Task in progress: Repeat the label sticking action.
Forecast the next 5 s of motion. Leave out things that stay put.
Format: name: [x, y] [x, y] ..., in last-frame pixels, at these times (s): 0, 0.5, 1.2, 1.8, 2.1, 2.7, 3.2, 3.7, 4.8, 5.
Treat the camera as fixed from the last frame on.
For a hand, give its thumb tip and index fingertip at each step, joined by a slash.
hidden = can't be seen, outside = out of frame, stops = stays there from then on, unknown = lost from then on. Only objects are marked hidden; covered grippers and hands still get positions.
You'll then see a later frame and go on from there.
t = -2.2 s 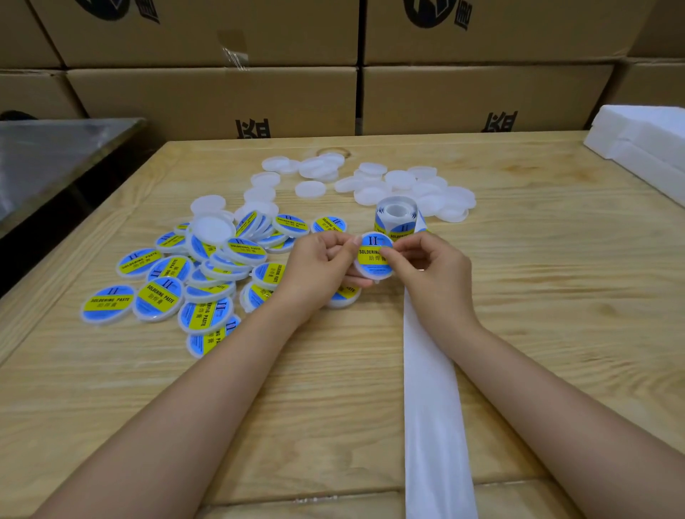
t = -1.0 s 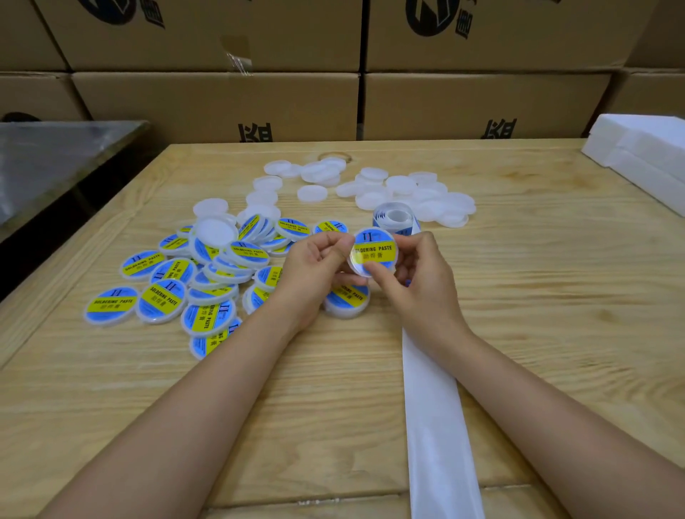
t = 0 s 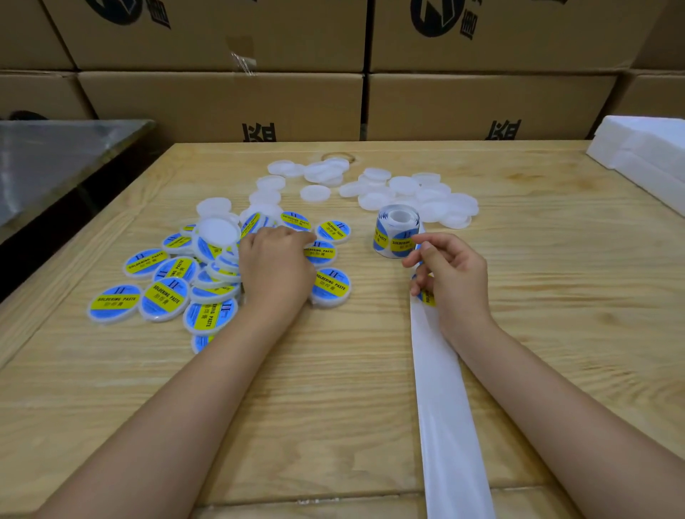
white plastic disc with label: [333, 253] [291, 248] stops
label roll with backing strip: [397, 230] [397, 229] [434, 216] [413, 222] [406, 219] stops
round blue and yellow label: hidden hidden [435, 305] [435, 305] [435, 305] [428, 304] [428, 300] [374, 227] [355, 202] [357, 202]
left hand: [294, 251]/[311, 229] [419, 327]/[426, 321] [438, 357]/[453, 350] [421, 335]/[436, 328] [422, 318]/[422, 268] [425, 307]/[425, 277] [443, 335]/[426, 280] [446, 336]/[416, 289] [284, 223]/[262, 211] [274, 200]/[254, 190]
right hand: [424, 247]/[411, 243] [438, 232]/[429, 222] [432, 236]/[420, 228] [434, 253]/[421, 255] [427, 301]/[427, 278] [428, 299]/[430, 293] [438, 299]/[443, 298] [404, 245]/[400, 243] [407, 249]/[404, 243] [409, 247]/[405, 240]

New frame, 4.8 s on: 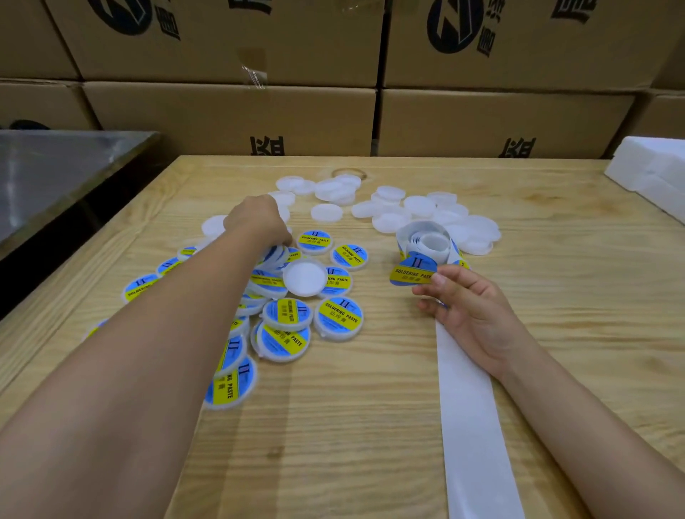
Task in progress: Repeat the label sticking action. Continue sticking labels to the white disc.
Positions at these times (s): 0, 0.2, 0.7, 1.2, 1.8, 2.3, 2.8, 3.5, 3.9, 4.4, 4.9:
white plastic disc: hidden hidden [390, 298] [398, 298] [403, 310] [403, 290] [408, 292] [404, 287] [409, 289] [416, 288] [403, 291]
white plastic disc: hidden hidden hidden [397, 338] [432, 355] stops
round blue and yellow label: [413, 270] [415, 271] [478, 250] [454, 248] [446, 263] [444, 319] [438, 331] [432, 319] [446, 328] [452, 329] [432, 331]
left hand: [294, 245]/[271, 232] [284, 220]/[264, 210] [400, 314]/[392, 275] [417, 322]/[382, 267] [379, 295]/[392, 289] [378, 290]/[384, 288] [385, 293]/[387, 292] [386, 285]/[388, 286] [388, 287]/[394, 285] [390, 294]/[391, 287] [377, 284]/[383, 281]
right hand: [434, 284]/[431, 279] [435, 283]/[432, 276] [475, 259]/[463, 253] [427, 293]/[429, 239] [418, 289]/[428, 247] [435, 279]/[418, 279] [427, 285]/[421, 294] [414, 286]/[417, 282] [421, 278]/[468, 227] [392, 287]/[430, 278] [423, 274]/[437, 269]

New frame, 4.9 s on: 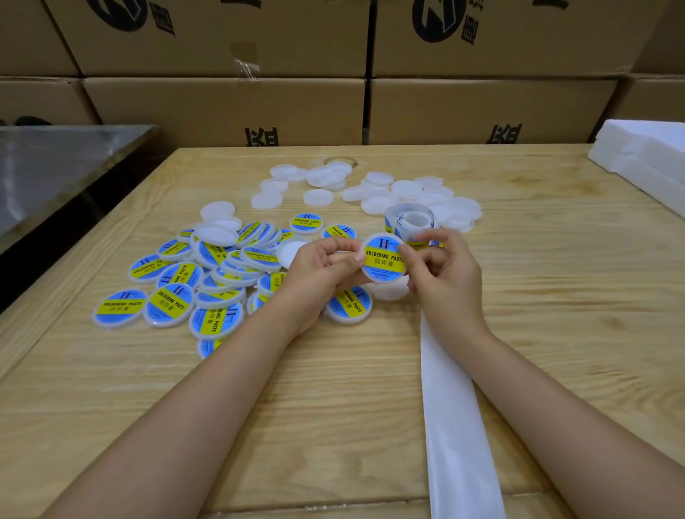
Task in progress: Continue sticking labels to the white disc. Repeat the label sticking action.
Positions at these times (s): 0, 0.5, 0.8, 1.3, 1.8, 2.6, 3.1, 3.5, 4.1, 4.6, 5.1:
white plastic disc: [382, 258] [344, 256] [324, 255] [293, 254] stops
round blue and yellow label: hidden hidden hidden hidden [443, 304] [443, 304] [435, 312] [438, 312] [452, 307] [402, 232] [419, 235]
left hand: [361, 255]/[365, 251] [268, 223]/[277, 203] [266, 236]/[268, 212] [450, 344]/[455, 319] [452, 348]/[452, 343] [423, 307]/[420, 268] [413, 308]/[423, 272] [423, 306]/[425, 265] [439, 318]/[429, 269] [439, 321]/[437, 282] [394, 287]/[383, 257]
right hand: [402, 244]/[414, 238] [442, 238]/[433, 239] [441, 241]/[433, 242] [435, 225]/[413, 249] [419, 228]/[407, 239] [429, 312]/[420, 287] [435, 299]/[431, 297] [428, 308]/[426, 290] [459, 298]/[462, 300] [419, 237]/[421, 241] [437, 240]/[437, 242]

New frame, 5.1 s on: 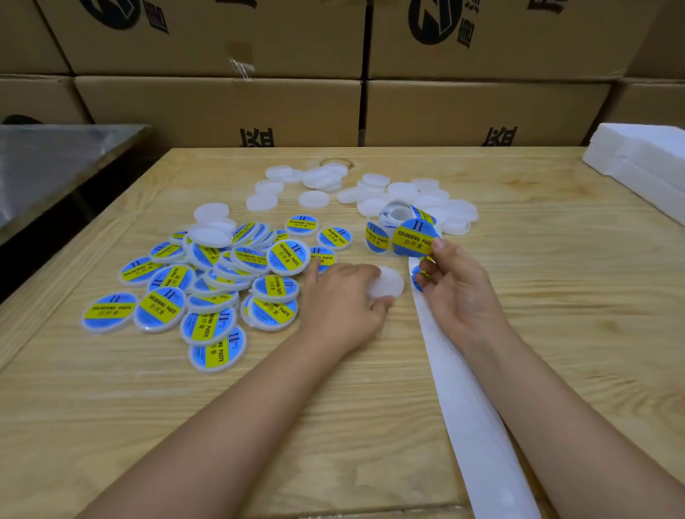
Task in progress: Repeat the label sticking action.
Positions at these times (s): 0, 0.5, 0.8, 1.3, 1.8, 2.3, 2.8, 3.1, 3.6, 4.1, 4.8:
white plastic disc: [385, 282] [383, 264] [387, 269] [381, 265] [383, 267] [384, 270] [391, 270] [396, 269] [351, 258] [290, 256] [305, 258]
white plastic disc: [211, 212] [211, 212] [211, 212] [211, 212] [211, 212] [211, 212] [211, 212] [211, 212] [211, 212] [211, 212] [233, 192]
round blue and yellow label: [415, 239] [426, 188] [421, 192] [388, 260] [384, 267] [385, 270] [392, 270] [398, 269] hidden hidden hidden
left hand: [390, 290]/[379, 260] [399, 281]/[371, 259] [362, 262]/[368, 245] [359, 259]/[362, 254] [360, 258]/[365, 254] [365, 262]/[366, 258] [368, 263]/[370, 259] [374, 261]/[378, 256] [330, 235]/[350, 230] [266, 235]/[276, 223] [235, 211]/[191, 189]
right hand: [433, 243]/[433, 245] [395, 263]/[422, 206] [397, 264]/[420, 212] [407, 256]/[399, 260] [399, 258]/[400, 268] [392, 261]/[401, 271] [401, 251]/[403, 245] [378, 255]/[403, 261] [377, 273]/[371, 256] [378, 273]/[370, 267] [335, 316]/[328, 278]

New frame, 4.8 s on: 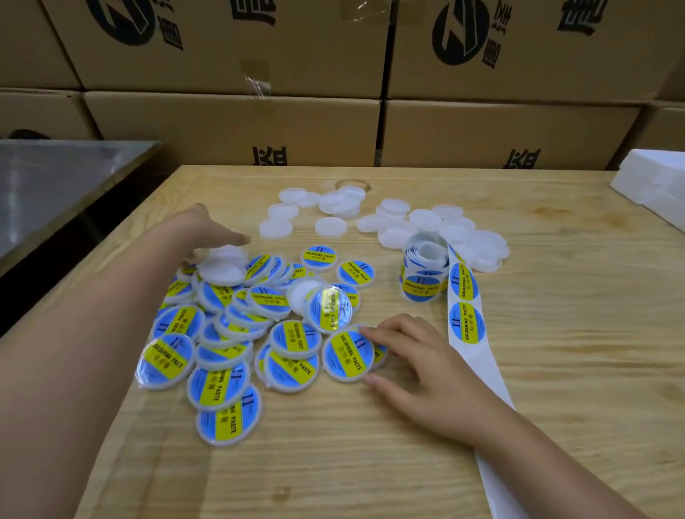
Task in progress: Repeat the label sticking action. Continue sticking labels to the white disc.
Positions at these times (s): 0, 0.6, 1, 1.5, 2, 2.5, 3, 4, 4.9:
label roll with backing strip: [426, 268] [426, 268] [426, 268] [426, 268] [426, 268] [426, 268] [430, 278] [443, 310] [443, 310]
white plastic disc: [249, 223] [260, 206] [285, 218] [327, 237] [396, 269] [394, 328] [377, 324] stops
white plastic disc: [331, 226] [331, 226] [331, 226] [344, 222] [396, 275] [394, 336] hidden hidden hidden
round blue and yellow label: [467, 323] [467, 323] [467, 323] [467, 323] [467, 323] [467, 323] [467, 323] [465, 381] [471, 331]
left hand: [248, 240]/[201, 215] [268, 210]/[242, 200] [296, 222]/[268, 209] [349, 233]/[325, 205] [415, 283]/[393, 270] [403, 341]/[376, 286] [469, 399]/[454, 380] [480, 393]/[451, 364] [505, 437]/[459, 362]
right hand: [362, 375]/[353, 328] [362, 369]/[352, 330] [362, 368]/[351, 330] [362, 368]/[354, 327] [425, 309]/[415, 276] [490, 308]/[477, 303] [469, 315]/[450, 313] [467, 370]/[458, 349] [491, 326]/[490, 329]

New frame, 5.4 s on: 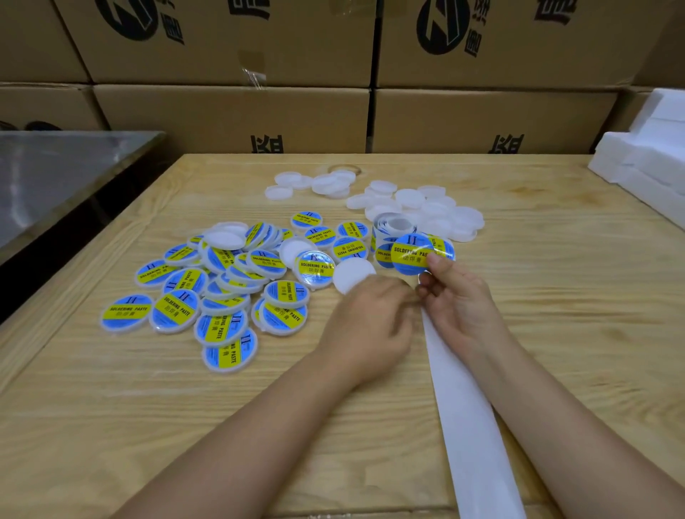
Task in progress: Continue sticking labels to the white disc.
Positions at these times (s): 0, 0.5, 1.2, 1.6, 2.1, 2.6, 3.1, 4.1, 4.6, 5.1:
white plastic disc: [353, 274] [364, 272] [387, 273] [388, 273] [388, 273] [387, 273] [387, 273] [385, 279] [384, 272] [274, 239]
round blue and yellow label: [412, 254] [401, 262] [389, 271] [388, 272] [388, 273] [387, 273] [386, 272] [384, 279] [383, 271] [274, 239]
left hand: [410, 312]/[414, 290] [375, 287]/[352, 239] [403, 289]/[375, 245] [402, 288]/[376, 247] [400, 290]/[376, 245] [400, 289]/[377, 244] [401, 287]/[379, 244] [400, 304]/[380, 249] [398, 294]/[368, 224] [284, 247]/[249, 225]
right hand: [429, 259]/[424, 258] [419, 264]/[410, 261] [408, 271]/[401, 275] [404, 273]/[403, 277] [399, 270]/[403, 277] [397, 269]/[403, 277] [398, 271]/[405, 268] [400, 276]/[401, 273] [428, 253]/[417, 245] [423, 258]/[404, 258]

